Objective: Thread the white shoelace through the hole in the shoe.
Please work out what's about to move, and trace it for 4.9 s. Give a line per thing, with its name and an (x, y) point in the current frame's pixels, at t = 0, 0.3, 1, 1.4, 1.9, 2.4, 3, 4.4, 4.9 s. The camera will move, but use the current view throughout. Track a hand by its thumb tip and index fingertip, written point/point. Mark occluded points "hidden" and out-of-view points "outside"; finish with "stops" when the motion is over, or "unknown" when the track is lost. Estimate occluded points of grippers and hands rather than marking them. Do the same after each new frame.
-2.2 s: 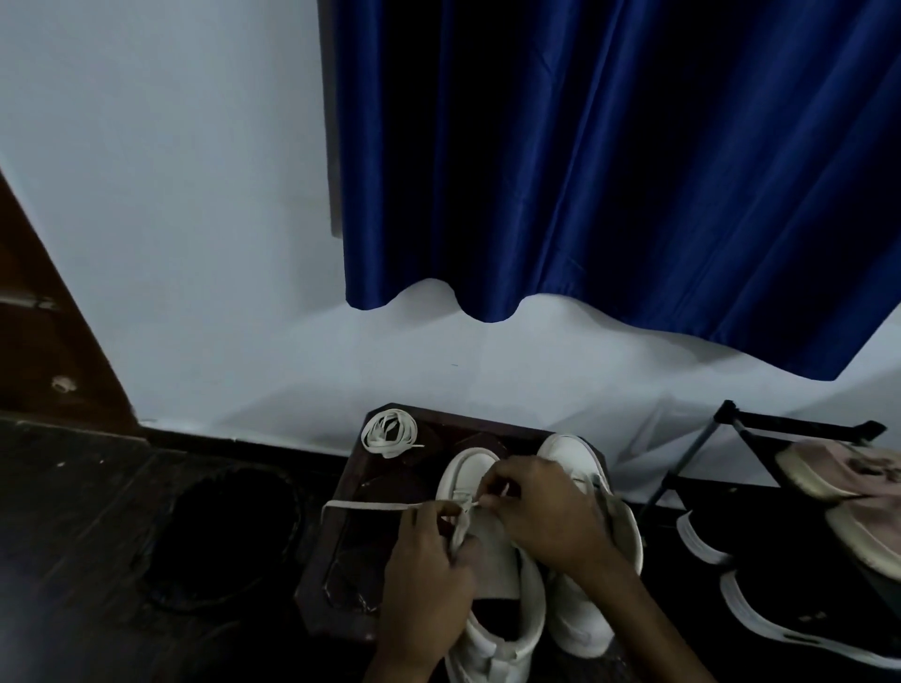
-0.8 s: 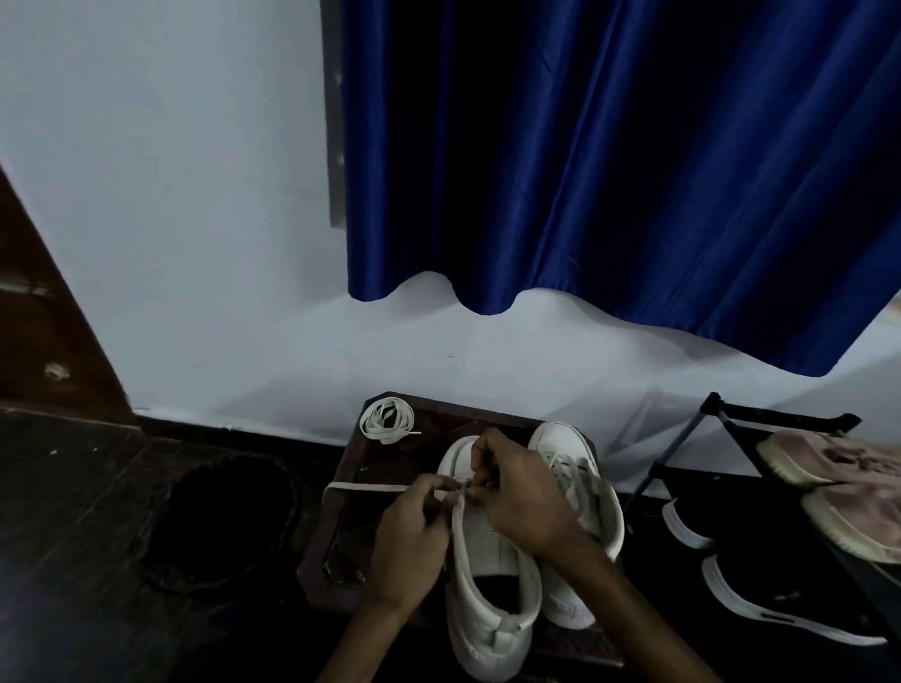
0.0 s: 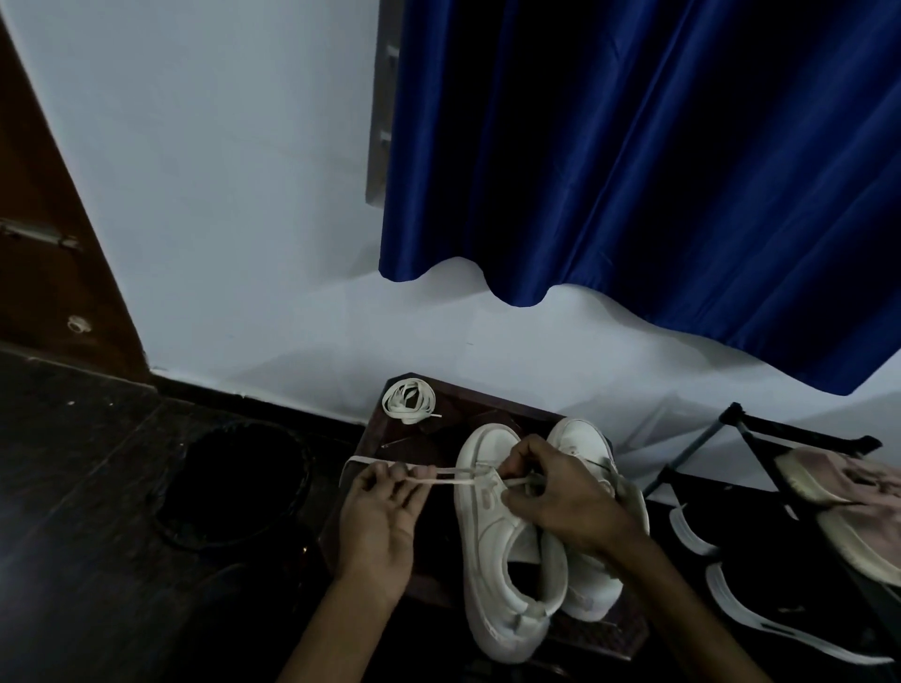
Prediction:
long white shoelace: (439, 476) (429, 471) (359, 461) (437, 470) (399, 472) (437, 475) (430, 488) (435, 485) (446, 456)
left hand: (397, 470)/(395, 473) (493, 497)/(483, 490) (242, 422)/(233, 425) (493, 496)/(477, 478) (345, 427)/(365, 463) (428, 480)/(439, 467) (425, 402)/(446, 383) (434, 386)/(447, 402) (453, 321)/(471, 333)
right hand: (506, 497)/(510, 476) (511, 500)/(509, 456) (514, 490)/(530, 443) (516, 494)/(531, 444) (515, 495)/(530, 447) (517, 495)/(530, 449) (514, 484)/(528, 445) (497, 363)/(497, 352) (483, 412)/(485, 409)

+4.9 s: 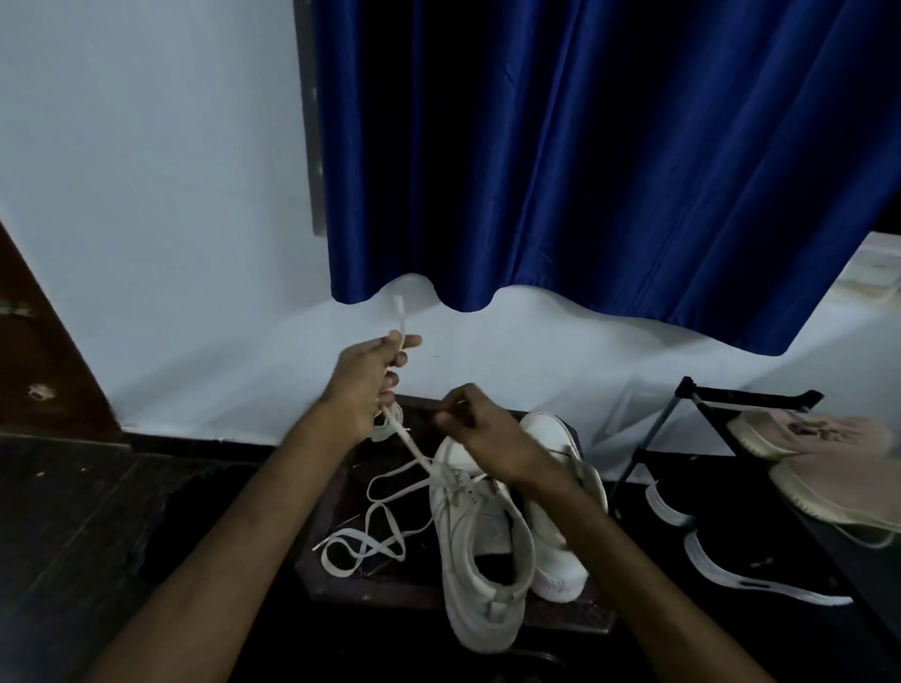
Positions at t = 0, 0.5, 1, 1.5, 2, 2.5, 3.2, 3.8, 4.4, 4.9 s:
white sneaker: (480, 541) (485, 539) (489, 540) (489, 540) (484, 539) (455, 539) stops
long white shoelace: (408, 465) (378, 500) (378, 512) (376, 511) (375, 509) (386, 538) (394, 544) (393, 491) (490, 518) (499, 525)
left hand: (399, 336)/(418, 345) (469, 460)/(486, 462) (494, 460)/(482, 467) (500, 473)/(489, 467) (480, 470)/(483, 468) (475, 495)/(474, 487) (481, 496)/(480, 475) (479, 492)/(478, 472) (484, 493)/(479, 469) (480, 496)/(479, 462)
right hand: (437, 417)/(440, 415) (500, 483)/(506, 484) (527, 483)/(508, 477) (528, 481)/(507, 479) (520, 473)/(498, 474) (497, 480)/(496, 476) (498, 490)/(498, 485) (504, 483)/(498, 474) (506, 492)/(505, 490) (510, 508)/(512, 500)

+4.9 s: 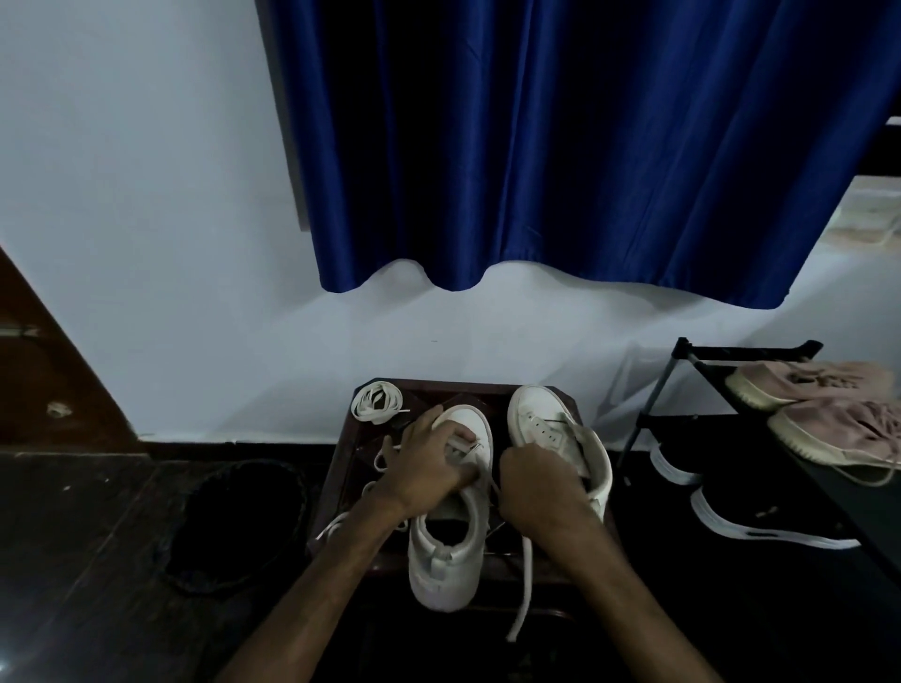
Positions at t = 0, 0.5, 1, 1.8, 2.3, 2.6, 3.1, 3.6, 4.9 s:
long white shoelace: (497, 490) (500, 526) (495, 503) (505, 544) (498, 529) (507, 471) (500, 404) (482, 431) (447, 445)
left hand: (478, 465)/(476, 434) (477, 467)/(477, 435) (479, 467)/(477, 435) (483, 456)/(474, 437) (419, 441)/(418, 458) (403, 416)/(399, 425) (433, 354)/(443, 382) (421, 391)/(419, 392) (436, 445)/(423, 462)
right hand: (506, 472)/(509, 466) (513, 503)/(512, 491) (508, 492)/(510, 481) (488, 456)/(495, 446) (494, 437)/(496, 422) (484, 390)/(482, 398) (560, 236)/(560, 233) (558, 373)/(573, 367) (452, 445)/(460, 452)

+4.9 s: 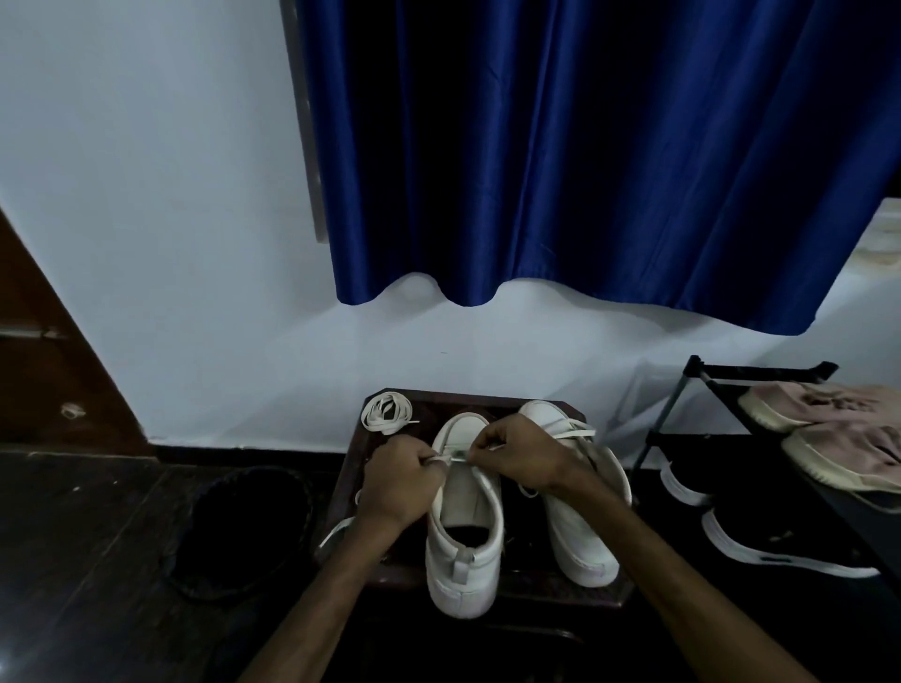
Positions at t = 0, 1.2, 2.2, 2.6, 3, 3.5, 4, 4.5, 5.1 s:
white sneaker: (465, 515) (474, 512) (479, 513) (481, 514) stops
long white shoelace: (458, 458) (443, 460) (463, 466) (429, 474) (413, 461) (374, 482) (354, 550) (369, 538) (413, 423)
left hand: (447, 457)/(434, 474) (436, 446)/(445, 463) (451, 471)/(455, 480) (415, 435)/(408, 441) (399, 451)/(406, 467) (245, 407)/(237, 480) (305, 521)/(282, 583) (306, 512)/(292, 576) (440, 530)/(421, 532)
right hand: (463, 458)/(470, 466) (456, 457)/(456, 461) (469, 477)/(492, 469) (473, 480)/(492, 470) (473, 480)/(494, 470) (473, 479)/(493, 468) (367, 500)/(356, 482) (353, 477)/(347, 473) (423, 236)/(420, 236)

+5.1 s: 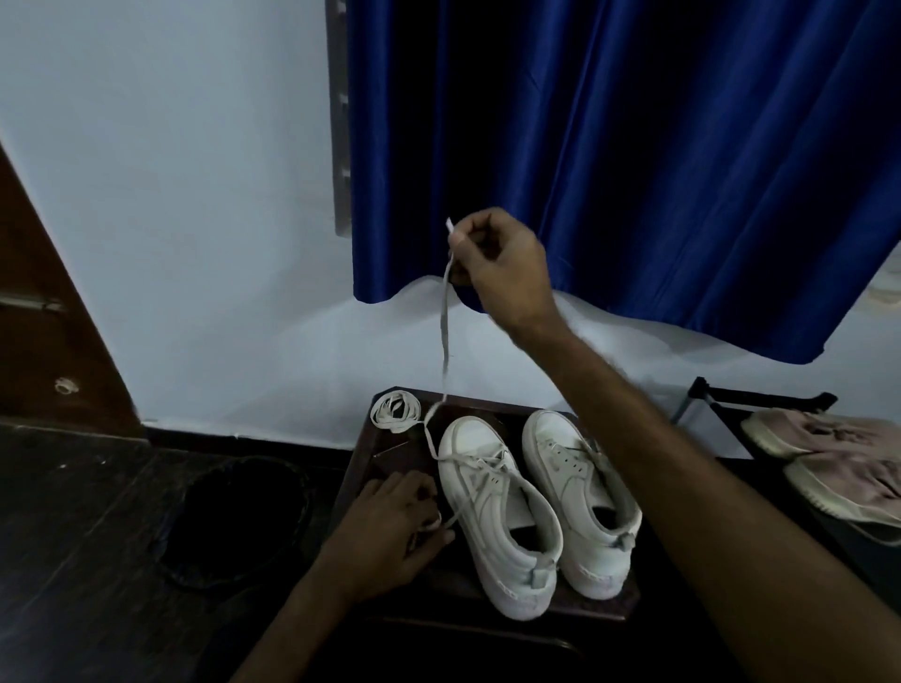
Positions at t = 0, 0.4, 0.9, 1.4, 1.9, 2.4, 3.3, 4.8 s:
white sneaker: (500, 515) (500, 515) (500, 515) (510, 518) (514, 517) (466, 520) (484, 522) (483, 523)
long white shoelace: (434, 423) (436, 438) (439, 505) (405, 501) (406, 501) (454, 420) (490, 476) (486, 470)
left hand: (451, 532)/(430, 532) (437, 432)/(417, 438) (471, 414)/(485, 420) (513, 458)/(508, 466) (514, 456)/(508, 462) (499, 457)/(483, 479) (505, 496)/(494, 470) (514, 485)/(463, 464)
right hand: (460, 238)/(457, 238) (470, 353)/(468, 353) (498, 434)/(498, 412) (541, 482)/(521, 473) (540, 481)/(521, 473) (513, 482)/(508, 478) (514, 509)/(514, 504) (512, 499)/(514, 491)

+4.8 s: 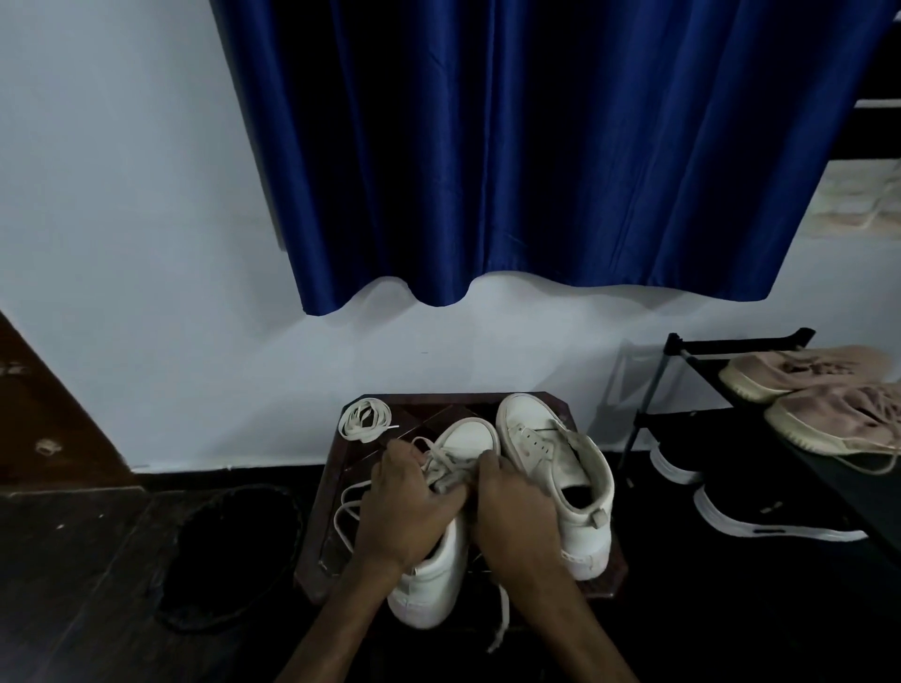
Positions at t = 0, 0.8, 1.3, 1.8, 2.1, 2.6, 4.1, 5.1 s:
long white shoelace: (450, 468) (479, 517) (477, 500) (460, 463) (455, 460) (484, 436) (447, 444) (437, 456)
left hand: (474, 479)/(426, 465) (463, 480)/(422, 464) (464, 480)/(422, 465) (424, 474)/(434, 480) (411, 444)/(426, 472) (371, 403)/(359, 398) (448, 419)/(438, 386) (416, 472)/(422, 478)
right hand: (481, 492)/(482, 484) (503, 537)/(500, 526) (488, 558)/(498, 531) (489, 455)/(484, 438) (479, 438)/(480, 432) (542, 205)/(546, 162) (452, 428)/(446, 431) (451, 450)/(450, 457)

